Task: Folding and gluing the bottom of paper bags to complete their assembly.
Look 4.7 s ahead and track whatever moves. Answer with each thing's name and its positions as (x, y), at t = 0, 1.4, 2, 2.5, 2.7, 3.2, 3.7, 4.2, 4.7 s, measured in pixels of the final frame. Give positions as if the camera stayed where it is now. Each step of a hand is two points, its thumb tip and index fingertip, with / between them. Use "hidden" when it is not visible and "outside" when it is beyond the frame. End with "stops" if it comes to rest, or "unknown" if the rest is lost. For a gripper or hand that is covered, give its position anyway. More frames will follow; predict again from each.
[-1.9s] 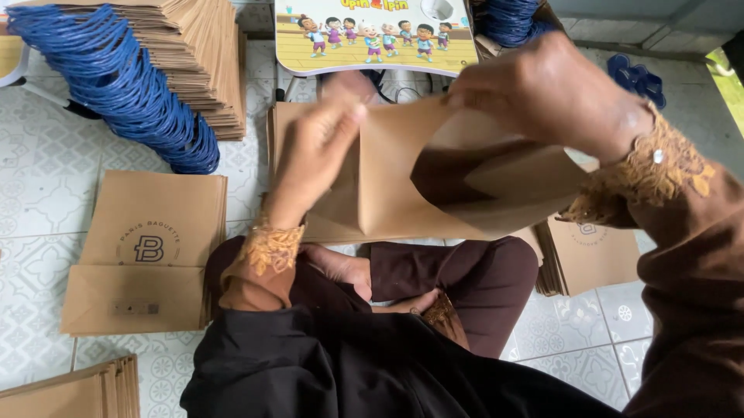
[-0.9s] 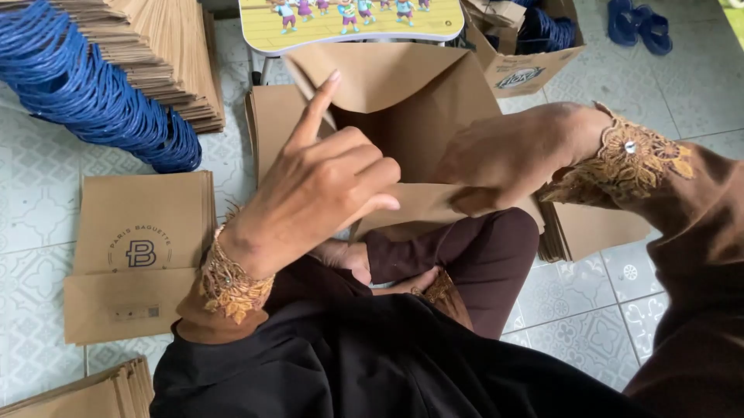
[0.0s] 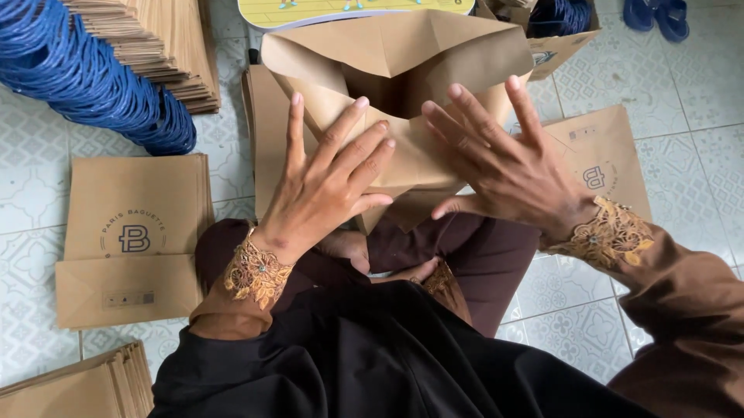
brown paper bag with logo: (398, 110) (413, 108) (406, 99) (405, 95) (402, 90) (409, 110) (462, 170) (432, 162) (370, 151)
left hand: (390, 196)/(393, 139) (386, 162)/(370, 176) (408, 167)/(409, 179) (412, 183)/(415, 186) (436, 190)/(426, 145) (368, 143)/(338, 91) (382, 142)/(393, 126) (380, 99)/(390, 75) (325, 187)/(330, 172)
right hand: (432, 218)/(420, 121) (424, 157)/(429, 154) (467, 145)/(450, 128) (457, 154)/(441, 138) (452, 154)/(434, 145) (486, 148)/(475, 146) (425, 104)/(414, 63) (423, 58)/(425, 61) (434, 191)/(432, 131)

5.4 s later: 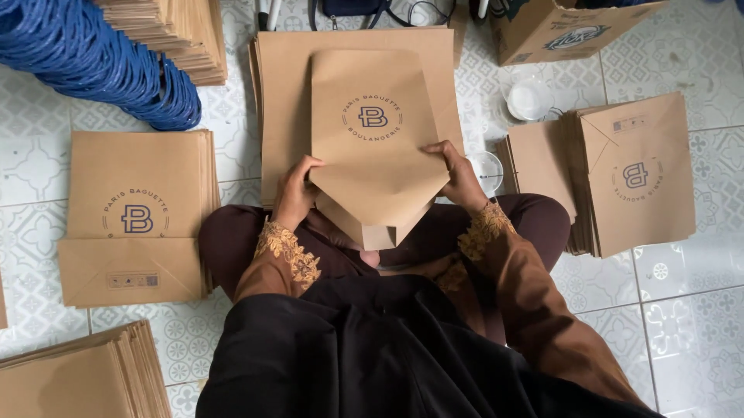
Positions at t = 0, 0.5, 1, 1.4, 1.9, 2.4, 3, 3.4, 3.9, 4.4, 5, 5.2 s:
brown paper bag with logo: (375, 139) (373, 142) (373, 142) (373, 143) (369, 126) (370, 122) (369, 131) (367, 131) (367, 136) (364, 133) stops
left hand: (323, 183)/(323, 162) (330, 177)/(326, 162) (325, 161)/(323, 169) (339, 163)/(317, 174) (349, 158)/(334, 130) (352, 157)/(336, 131) (360, 165)/(343, 137) (361, 170)/(346, 143) stops
right hand: (426, 182)/(425, 147) (419, 176)/(421, 159) (414, 173)/(422, 167) (415, 159)/(428, 132) (398, 163)/(403, 132) (401, 160)/(402, 134) (369, 164)/(374, 135) (367, 167)/(369, 137) (375, 164)/(383, 133) (378, 162)/(396, 132) (362, 164)/(366, 134) (361, 164)/(365, 134)

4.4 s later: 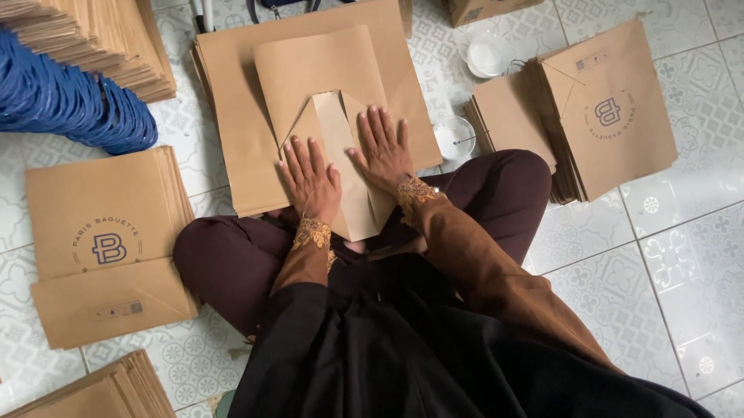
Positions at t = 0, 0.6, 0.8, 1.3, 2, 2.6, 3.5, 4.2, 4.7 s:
brown paper bag with logo: (329, 122) (327, 122) (328, 119) (331, 120) (349, 95) (350, 111) (338, 116) (341, 125) (333, 131)
rectangular cardboard base insert: hidden hidden hidden hidden hidden hidden (513, 110) (539, 106) (520, 188)
left hand: (331, 165)/(311, 137) (328, 163)/(308, 137) (329, 163)/(309, 137) (332, 164)/(312, 137) (352, 149)/(336, 122) (344, 170)/(320, 135) (336, 169)/(314, 139) (329, 165)/(309, 135) (322, 172)/(296, 143)
right hand: (349, 150)/(362, 115) (334, 154)/(333, 123) (334, 154)/(331, 123) (362, 153)/(376, 118) (365, 139)/(377, 107) (462, 122)/(466, 100) (499, 142)/(528, 115) (557, 111)/(557, 115) (525, 230)/(534, 195)

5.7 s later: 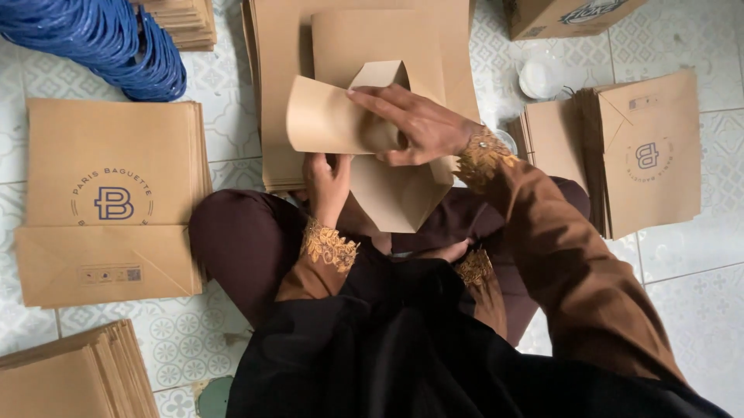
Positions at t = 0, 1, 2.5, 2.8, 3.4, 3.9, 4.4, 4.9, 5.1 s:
brown paper bag with logo: (381, 116) (392, 103) (400, 103) (398, 105) (390, 106) (387, 107) (386, 111) (384, 102) (384, 101)
rectangular cardboard base insert: (343, 118) (384, 135) (410, 140) (410, 140) (397, 149) stops
left hand: (343, 149)/(339, 133) (328, 142)/(327, 144) (360, 132)/(346, 107) (358, 132)/(343, 108) (372, 145)/(348, 112) (374, 146)/(352, 115) (378, 156)/(362, 123) (377, 156)/(363, 117) (374, 153)/(364, 114)
right hand: (380, 155)/(350, 93) (420, 173)/(372, 124) (358, 178)/(349, 155) (359, 169)/(345, 143) (415, 180)/(396, 126) (413, 180)/(396, 127) (453, 134)/(452, 101) (532, 132)/(526, 123) (536, 148)/(530, 145)

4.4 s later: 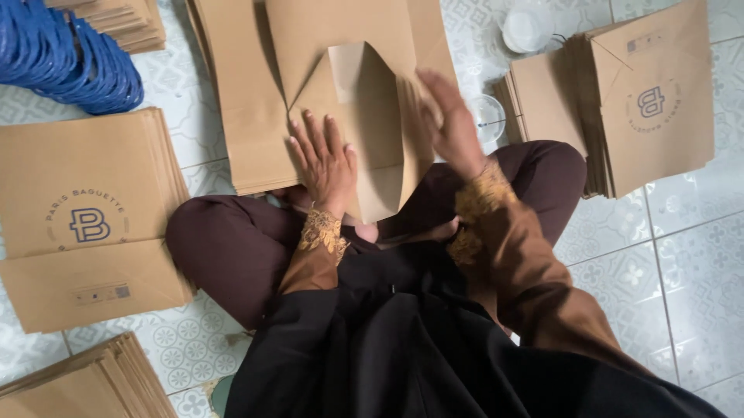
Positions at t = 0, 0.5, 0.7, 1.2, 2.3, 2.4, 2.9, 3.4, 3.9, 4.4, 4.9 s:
thin glue brush: (493, 122) (493, 122) (494, 116) (491, 127) (339, 129) (342, 142) (345, 132) (375, 111) (360, 104) (389, 141) (374, 142)
left hand: (351, 146)/(329, 115) (348, 146)/(326, 108) (344, 143)/(327, 106) (336, 136)/(319, 102) (318, 135)/(310, 106) (321, 133)/(309, 103) (323, 133)/(311, 104) (323, 140)/(313, 112) (336, 141)/(319, 115) (340, 148)/(324, 118) (337, 149)/(322, 120)
right hand: (417, 115)/(410, 80) (506, 99)/(499, 90) (514, 114)/(508, 112) (507, 119)/(506, 119) (356, 117)/(357, 119) (360, 128)/(360, 129) (367, 121)/(369, 124) (384, 105)/(384, 105) (376, 90)/(375, 91) (380, 122)/(383, 124) (369, 126)/(373, 130)

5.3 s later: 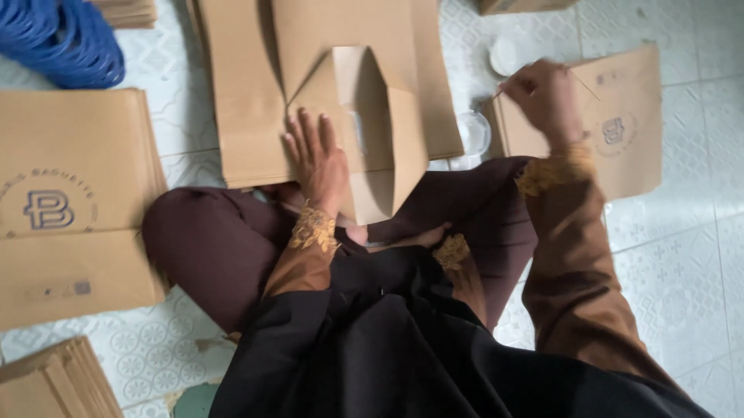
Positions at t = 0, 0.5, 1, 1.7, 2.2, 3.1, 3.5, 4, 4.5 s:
thin glue brush: (493, 96) (477, 124) (477, 124) (473, 146) (478, 149) (380, 96) (335, 86) (336, 80) (319, 99)
left hand: (335, 148)/(324, 113) (331, 140)/(322, 109) (332, 139)/(327, 104) (338, 135)/(331, 104) stops
right hand: (505, 88)/(508, 86) (388, 122)/(391, 87) (414, 113)/(409, 86) (480, 141)/(486, 137) (489, 138)/(491, 148) (405, 105)/(406, 99) (357, 96)/(353, 92) (357, 92)/(354, 86) (342, 107)/(338, 100)

